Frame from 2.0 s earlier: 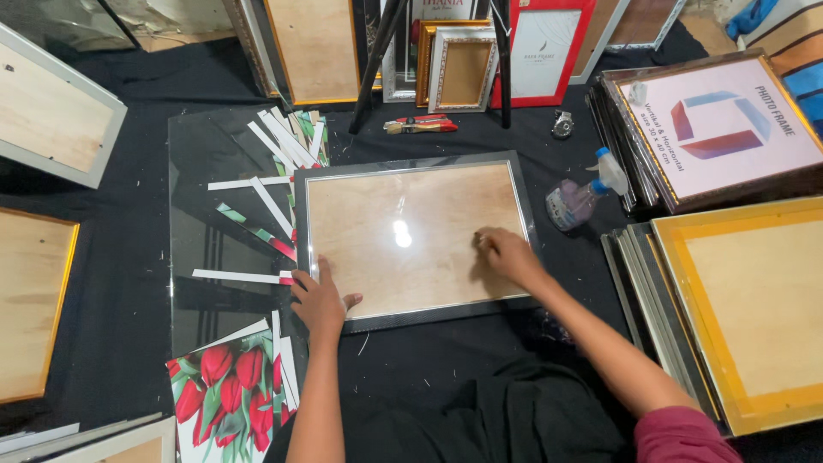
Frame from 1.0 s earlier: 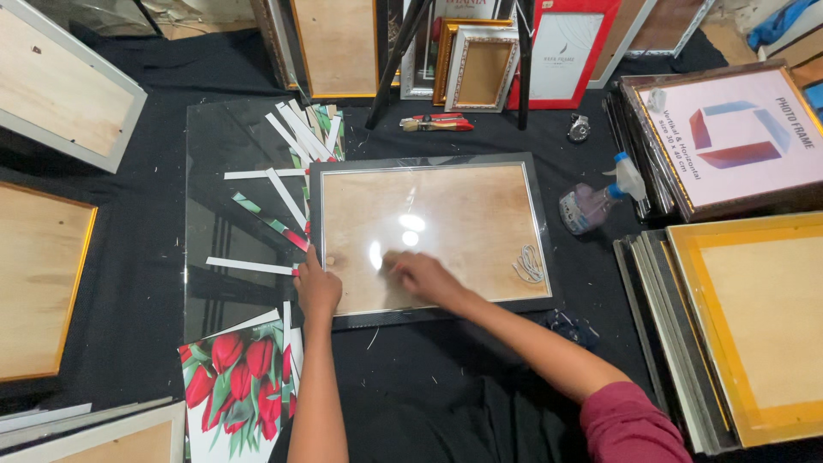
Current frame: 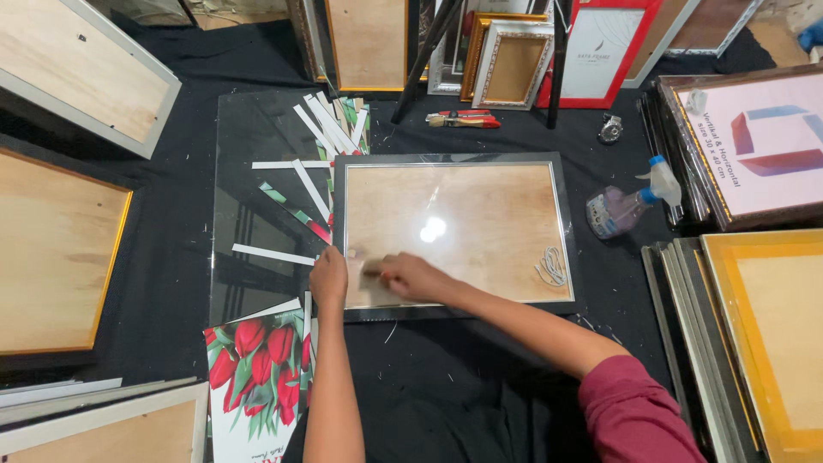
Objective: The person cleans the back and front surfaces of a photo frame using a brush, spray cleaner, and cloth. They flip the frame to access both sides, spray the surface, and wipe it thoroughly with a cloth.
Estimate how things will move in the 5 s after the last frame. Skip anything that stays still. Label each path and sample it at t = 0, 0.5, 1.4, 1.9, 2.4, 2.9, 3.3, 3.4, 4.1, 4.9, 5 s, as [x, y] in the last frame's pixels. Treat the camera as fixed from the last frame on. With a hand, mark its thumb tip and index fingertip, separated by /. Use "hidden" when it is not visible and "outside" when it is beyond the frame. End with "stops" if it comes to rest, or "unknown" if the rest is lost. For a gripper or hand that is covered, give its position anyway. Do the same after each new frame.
wide paintbrush with red-tipped handle: [379, 271] [461, 178] [373, 164] [336, 204] [435, 269] [615, 289] stops
clear spray bottle with blue nozzle: [628, 206] [628, 206] [628, 206] [628, 206] [628, 206] [628, 206] [633, 206] [630, 205] [562, 282] [519, 266] [482, 265]
left hand: [331, 249]/[335, 252] [313, 248]/[321, 254] [318, 243]/[320, 243] [322, 222]/[319, 221] [382, 233]/[366, 227] [481, 319]/[479, 282] [473, 321]/[476, 282] [474, 322]/[477, 282] [381, 283]/[344, 243] [369, 291]/[328, 260] [369, 291]/[328, 260]
right hand: [379, 285]/[379, 282] [454, 171]/[462, 171] [357, 165]/[365, 162] [341, 218]/[324, 208] [422, 272]/[430, 259] [602, 282]/[611, 274] [616, 209]/[665, 185] [613, 194]/[627, 173] [525, 249]/[525, 235] [486, 222]/[494, 220] [445, 227]/[456, 224]

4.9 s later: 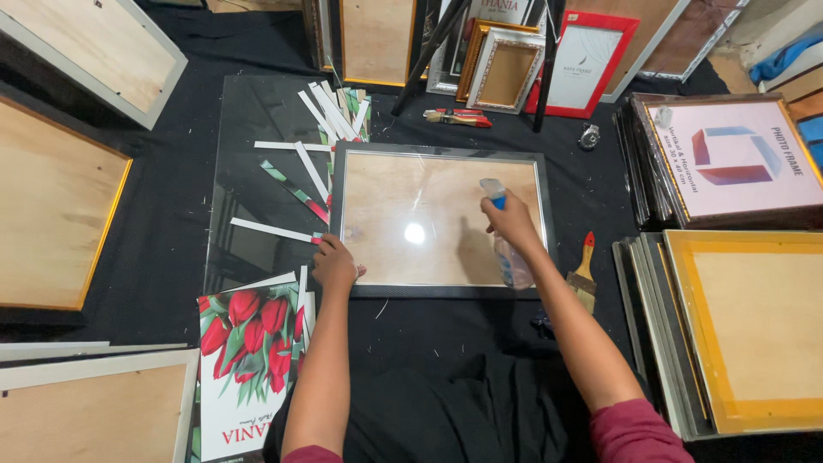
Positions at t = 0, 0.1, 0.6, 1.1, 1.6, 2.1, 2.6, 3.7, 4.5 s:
clear spray bottle with blue nozzle: [507, 244] [473, 242] [515, 240] [439, 283] [594, 241] [609, 194] stops
dark blue cleaning cloth: [544, 324] [544, 324] [544, 324] [544, 324] [544, 324] [544, 324] [552, 319] [473, 265] [488, 253]
left hand: [363, 269]/[325, 237] [362, 269]/[325, 236] [363, 268]/[325, 237] [362, 267]/[325, 235] [362, 266]/[325, 234] [359, 268]/[326, 234] [361, 267]/[325, 236] [345, 264]/[333, 232] [343, 260]/[335, 229]
right hand: [479, 203]/[485, 204] [441, 205]/[450, 205] [492, 203]/[505, 203] [399, 261]/[412, 251] [593, 201]/[611, 205] [610, 176]/[638, 176] [556, 313]/[563, 302] [466, 277]/[466, 265] [482, 266]/[479, 254]

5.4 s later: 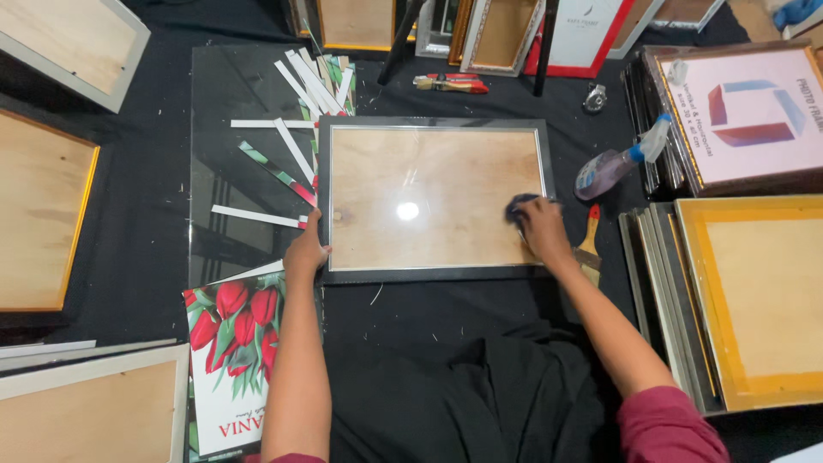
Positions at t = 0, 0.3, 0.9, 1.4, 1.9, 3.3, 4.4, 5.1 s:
dark blue cleaning cloth: [523, 210] [473, 226] [519, 194] [390, 216] [455, 170] [433, 175] [417, 132] [328, 129]
right hand: [522, 217]/[518, 208] [456, 234]/[458, 224] [512, 197]/[520, 189] [391, 231]/[373, 217] [445, 181]/[444, 168] [435, 189]/[425, 173] [415, 145]/[416, 131] [329, 140]/[321, 134]

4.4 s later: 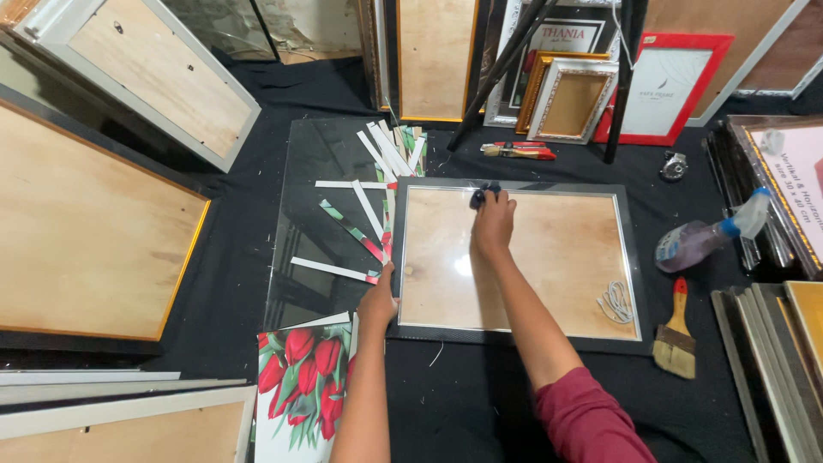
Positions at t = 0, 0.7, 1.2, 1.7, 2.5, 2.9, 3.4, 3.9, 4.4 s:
dark blue cleaning cloth: [486, 195] [403, 192] [397, 238] [399, 277] [478, 321] [494, 324] [531, 323] [627, 329] [654, 285]
left hand: [398, 299]/[393, 266] [397, 296]/[393, 264] [386, 298]/[392, 269] [368, 256]/[377, 266] [408, 287]/[395, 267] [410, 290]/[394, 268] stops
right hand: [484, 208]/[485, 195] [403, 201]/[397, 196] [401, 247]/[395, 241] [403, 295]/[394, 290] [486, 336]/[476, 333] [501, 339]/[492, 337] [533, 343]/[520, 335] [619, 344]/[607, 332] [657, 291]/[652, 286]

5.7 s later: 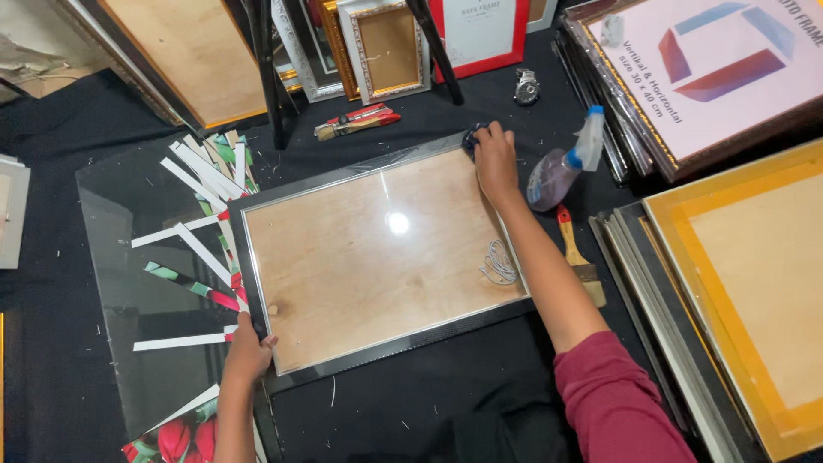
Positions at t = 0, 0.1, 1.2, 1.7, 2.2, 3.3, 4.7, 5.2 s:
dark grey photo frame with light grey back: [379, 257] [379, 257] [379, 257] [379, 257] [379, 257] [379, 257] [363, 247] [364, 238]
dark blue cleaning cloth: [476, 138] [471, 129] [262, 185] [177, 233] [80, 290] [475, 335] [585, 363] [585, 363]
left hand: [272, 336]/[254, 329] [272, 336]/[254, 330] [269, 333]/[247, 312] [265, 332]/[246, 311] [263, 336]/[254, 316] [268, 312]/[258, 312] [214, 303]/[221, 298] [113, 319]/[144, 312]
right hand: [480, 145]/[474, 138] [478, 137]/[474, 127] [354, 179]/[343, 168] [330, 189]/[322, 178] [239, 233]/[223, 227] [524, 277]/[520, 264] [518, 206]/[520, 203] [574, 184]/[556, 179]

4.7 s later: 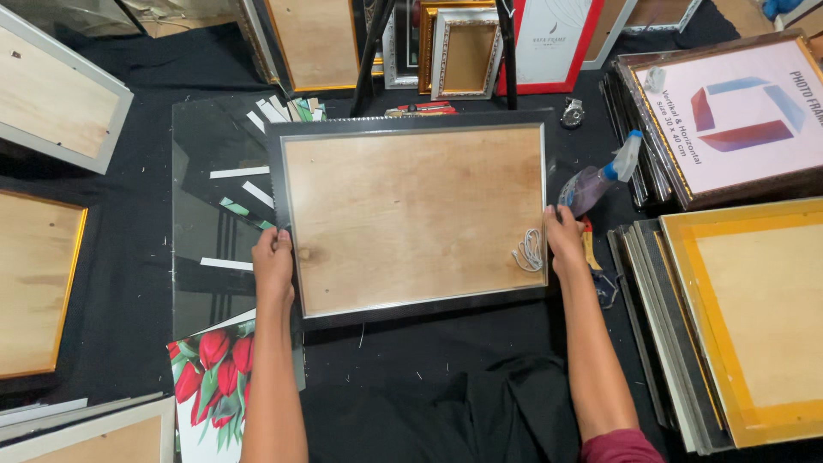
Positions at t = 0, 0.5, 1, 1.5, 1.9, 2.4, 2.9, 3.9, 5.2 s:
dark grey photo frame with light grey back: [415, 216] [437, 195] [414, 225] [425, 232] [423, 232] [424, 234] [424, 235] [417, 234] [417, 234]
clear spray bottle with blue nozzle: [594, 183] [594, 183] [594, 183] [594, 183] [594, 183] [594, 183] [594, 183] [594, 183] [519, 219]
dark blue cleaning cloth: [603, 291] [603, 291] [603, 291] [603, 291] [603, 291] [603, 291] [603, 291] [578, 307] [561, 318]
left hand: [283, 235]/[287, 234] [244, 208]/[260, 212] [240, 226]/[244, 204] [291, 244]/[291, 231] [311, 252]/[301, 235] [322, 254]/[297, 232] [337, 265]/[318, 237] [344, 282]/[310, 240] [341, 283]/[307, 240]
right hand: [552, 208]/[553, 209] [610, 187]/[591, 187] [580, 200]/[571, 182] [558, 220]/[555, 207] [541, 218]/[544, 206] [520, 227]/[536, 210] [516, 227]/[542, 211] [557, 304]/[571, 307] [491, 182]/[495, 195]

